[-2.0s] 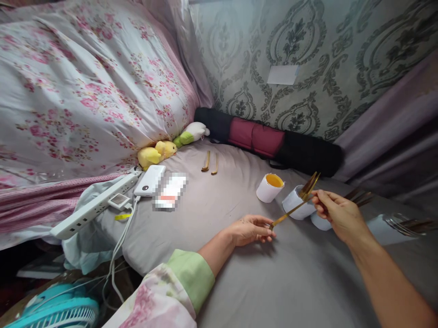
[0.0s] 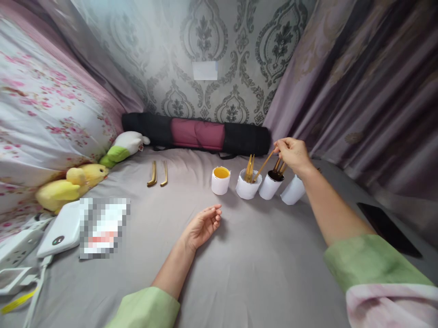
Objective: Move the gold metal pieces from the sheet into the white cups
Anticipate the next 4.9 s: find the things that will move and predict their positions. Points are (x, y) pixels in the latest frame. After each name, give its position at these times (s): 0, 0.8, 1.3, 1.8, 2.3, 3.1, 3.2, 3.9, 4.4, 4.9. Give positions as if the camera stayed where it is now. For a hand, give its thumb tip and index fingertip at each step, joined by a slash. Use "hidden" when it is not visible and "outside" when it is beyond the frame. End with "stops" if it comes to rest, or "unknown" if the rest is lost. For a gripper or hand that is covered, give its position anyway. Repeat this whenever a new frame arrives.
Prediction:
gold metal utensil: (264, 164) (257, 169) (256, 170) stops
left hand: (217, 210)/(220, 206) (217, 210)/(220, 206) (217, 210)/(220, 206) (217, 210)/(220, 206) (217, 210)/(219, 206) (217, 210)/(220, 206) (217, 210)/(220, 206) (217, 210)/(219, 206) (205, 210)/(206, 209) (120, 229)/(117, 225)
right hand: (276, 141)/(273, 145) (261, 153)/(258, 157) (260, 154)/(256, 159) (260, 156)/(256, 160) (257, 157)/(253, 161) (257, 159)/(253, 161) (258, 158)/(254, 161) (266, 150)/(261, 151) (238, 187)/(235, 193) (233, 201)/(231, 206)

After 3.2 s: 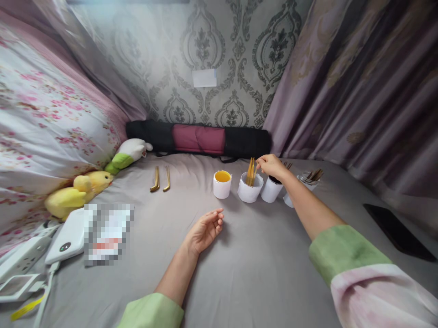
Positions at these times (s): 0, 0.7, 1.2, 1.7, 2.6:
left hand: (219, 214)/(222, 210) (219, 214)/(221, 210) (207, 215)/(208, 213) (124, 235)/(121, 231) (165, 196)/(167, 196)
right hand: (259, 161)/(255, 164) (266, 153)/(261, 154) (239, 191)/(237, 197) (235, 205)/(234, 210) (237, 206)/(234, 211)

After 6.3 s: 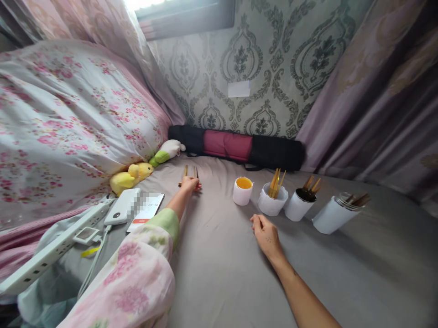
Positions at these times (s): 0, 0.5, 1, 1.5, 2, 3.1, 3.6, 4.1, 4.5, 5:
gold metal utensil: (197, 177) (201, 180) (207, 187) (213, 192) (220, 196) (246, 196) (256, 201) (260, 210) stops
left hand: (200, 182)/(200, 181) (205, 186)/(205, 184) (215, 197)/(215, 194) (223, 203)/(224, 201) (231, 211)/(232, 208) (239, 226)/(246, 220) (239, 228)/(246, 222) (240, 229)/(247, 224) stops

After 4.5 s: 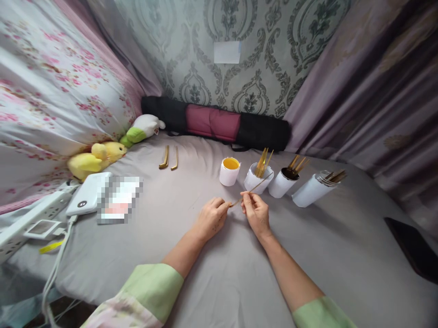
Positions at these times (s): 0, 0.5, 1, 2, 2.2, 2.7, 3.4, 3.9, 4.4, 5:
gold metal utensil: (250, 190) (250, 190) (252, 191) (250, 194) (250, 193) (250, 195) (255, 194) (282, 169) (290, 158) (279, 163)
left hand: (227, 209)/(233, 206) (229, 208)/(234, 207) (229, 212)/(236, 207) (238, 221)/(241, 211) (238, 221)/(241, 212) (236, 222)/(241, 214) (234, 217)/(238, 211) (222, 202)/(226, 199) (218, 200)/(223, 196) (219, 200)/(223, 196)
right hand: (246, 196)/(241, 195) (246, 196)/(241, 195) (247, 195)/(242, 196) (250, 196)/(244, 199) (248, 196)/(243, 198) (263, 183)/(255, 183) (279, 171)/(273, 177) (322, 141)/(314, 149) (323, 129)/(313, 137) (297, 141)/(290, 145)

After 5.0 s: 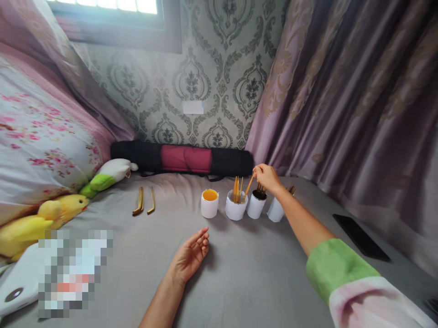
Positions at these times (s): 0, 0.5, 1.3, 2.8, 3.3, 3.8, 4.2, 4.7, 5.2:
gold metal utensil: (248, 187) (245, 190) (239, 192) hidden hidden hidden hidden hidden hidden
left hand: (204, 234)/(207, 229) (204, 234)/(207, 229) (204, 233)/(206, 228) (203, 232)/(205, 229) (204, 235)/(204, 229) (200, 231)/(201, 227) (183, 221)/(184, 218) (167, 211)/(165, 210) unknown
right hand: (256, 168)/(253, 171) (250, 176)/(246, 179) (241, 180)/(239, 185) (242, 194)/(239, 201) (221, 221)/(220, 232) (220, 225)/(218, 235) stops

